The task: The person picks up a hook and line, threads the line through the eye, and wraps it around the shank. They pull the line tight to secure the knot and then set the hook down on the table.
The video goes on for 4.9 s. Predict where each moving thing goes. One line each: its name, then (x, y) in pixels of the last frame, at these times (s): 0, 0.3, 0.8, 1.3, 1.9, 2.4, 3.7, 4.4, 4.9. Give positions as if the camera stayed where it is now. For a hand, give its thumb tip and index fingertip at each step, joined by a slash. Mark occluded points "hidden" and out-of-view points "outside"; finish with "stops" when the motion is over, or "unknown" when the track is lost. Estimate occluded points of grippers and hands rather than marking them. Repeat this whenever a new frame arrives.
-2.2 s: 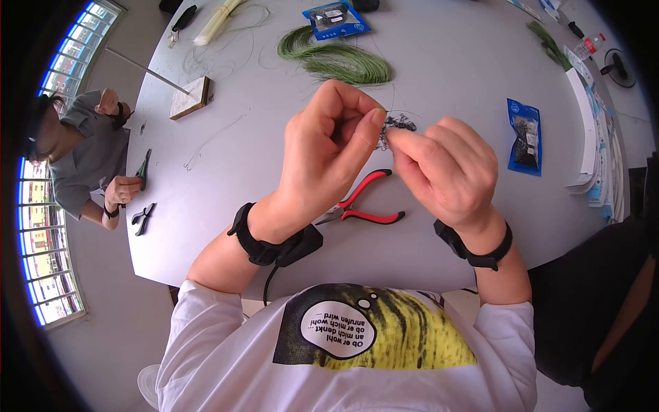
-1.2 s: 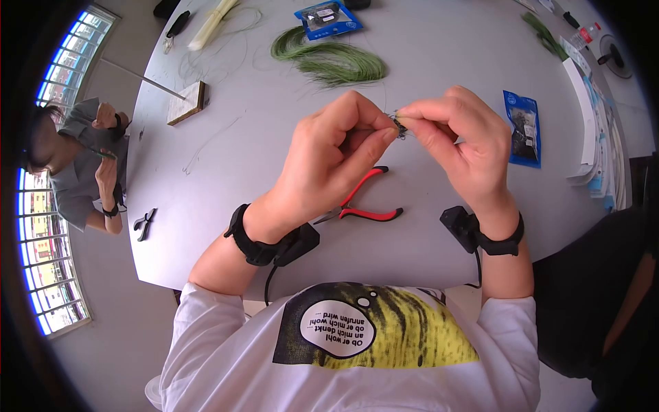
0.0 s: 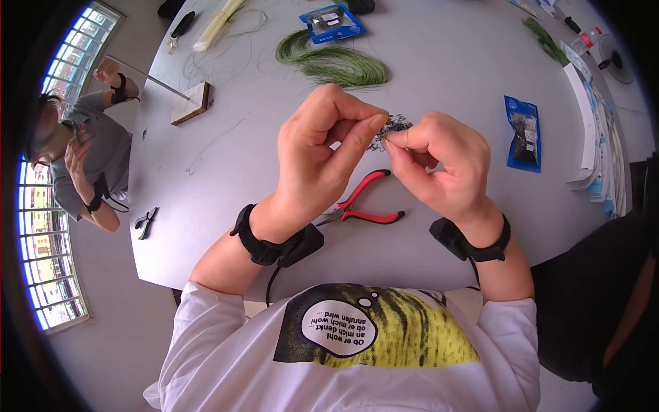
small fishing hook: (389, 114) (393, 120) (403, 133) (394, 123) (401, 132) (394, 130) (395, 132) (391, 120) hidden
left hand: (375, 124)/(371, 120) (377, 129)/(375, 126) (392, 141)/(384, 137) (380, 127)/(375, 127) (386, 138)/(383, 136) (385, 137)/(381, 134) (386, 138)/(379, 136) (374, 129)/(372, 127) unknown
right hand: (393, 143)/(404, 145) (405, 140)/(415, 140) (413, 116)/(417, 112) (391, 138)/(401, 142) (416, 124)/(423, 121) (397, 124)/(392, 127) (396, 123)/(392, 123) (400, 146)/(408, 147) (409, 122)/(415, 118)

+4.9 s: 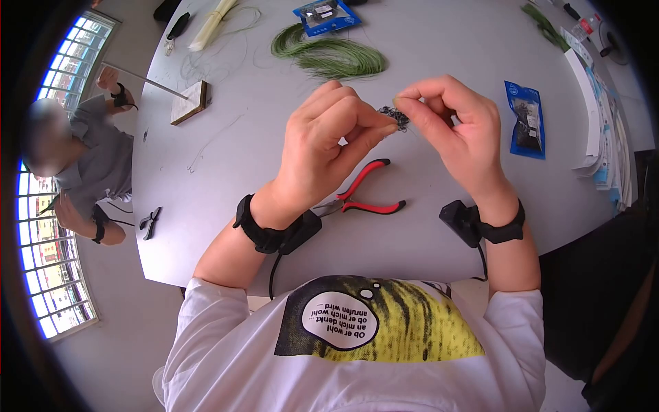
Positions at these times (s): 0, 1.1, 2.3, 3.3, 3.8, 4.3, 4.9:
small fishing hook: hidden (390, 117) (308, 59) (367, 92) (386, 108) (387, 108) (368, 94)
thin green fishing line strand: (395, 109) (393, 116) (332, 113) (373, 95) (388, 110) (388, 110) (379, 95)
right hand: (403, 107)/(409, 103) (407, 116)/(411, 116) (361, 152)/(368, 153) (387, 118)/(392, 95) (397, 114)/(401, 112) (397, 113)/(403, 115) (387, 157)/(392, 142)

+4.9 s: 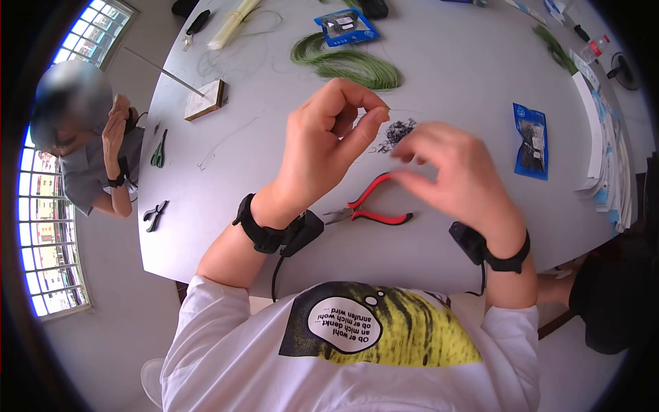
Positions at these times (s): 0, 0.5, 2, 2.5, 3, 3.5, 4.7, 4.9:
red-handled pliers: (366, 207) (364, 210) (424, 115) (497, 82) (573, 93) (578, 98) (366, 203) (368, 201)
small fishing hook: (388, 109) (366, 88) (369, 89) (348, 81) (345, 80) (354, 87) (360, 78) (366, 82)
thin green fishing line strand: (398, 111) (372, 95) (371, 91) (402, 59) (455, 64) (463, 71) (411, 106) (417, 110)
left hand: (378, 117)/(370, 112) (360, 92)/(355, 91) (359, 95)/(357, 94) (340, 80)/(341, 83) (338, 80)/(337, 82) (348, 87)/(347, 90) (344, 78)/(354, 83) (351, 84)/(358, 88)
right hand: (400, 170)/(406, 156) (390, 220)/(379, 197) (435, 135)/(444, 112) (497, 98)/(508, 82) (570, 99)/(574, 99) (576, 105)/(581, 106) (378, 212)/(374, 193) (381, 198)/(379, 183)

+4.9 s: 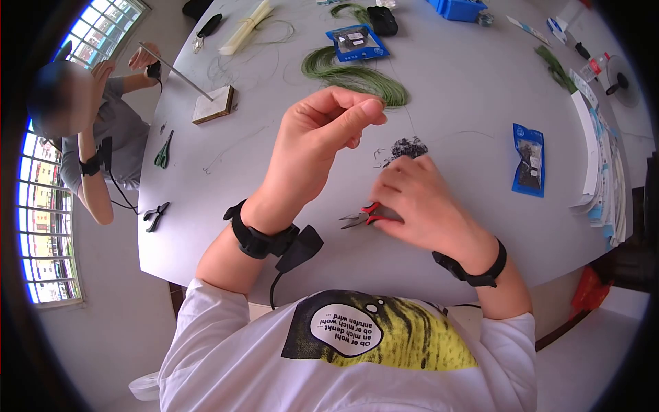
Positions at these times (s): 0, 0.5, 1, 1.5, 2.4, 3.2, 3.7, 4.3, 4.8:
small fishing hook: (382, 103) (419, 147) (423, 147) (419, 148) (419, 144) (415, 143) (415, 148) (439, 131) (421, 141)
thin green fishing line strand: (427, 132) (417, 148) (418, 146) (416, 147) (416, 144) (415, 142) (413, 149) (401, 120) (412, 145)
left hand: (368, 104)/(374, 108) (406, 152)/(405, 146) (407, 153)/(405, 141) (402, 153)/(403, 146) (404, 146)/(400, 141) (406, 147)/(405, 143) (406, 156)/(400, 153) (369, 111)/(366, 103) (409, 153)/(414, 137)
right hand: (386, 212)/(385, 198) (426, 153)/(424, 154) (430, 150)/(430, 154) (427, 152)/(426, 157) (429, 152)/(432, 154) (421, 152)/(429, 152) (428, 153)/(433, 154) (445, 141)/(448, 142) (429, 146)/(433, 146)

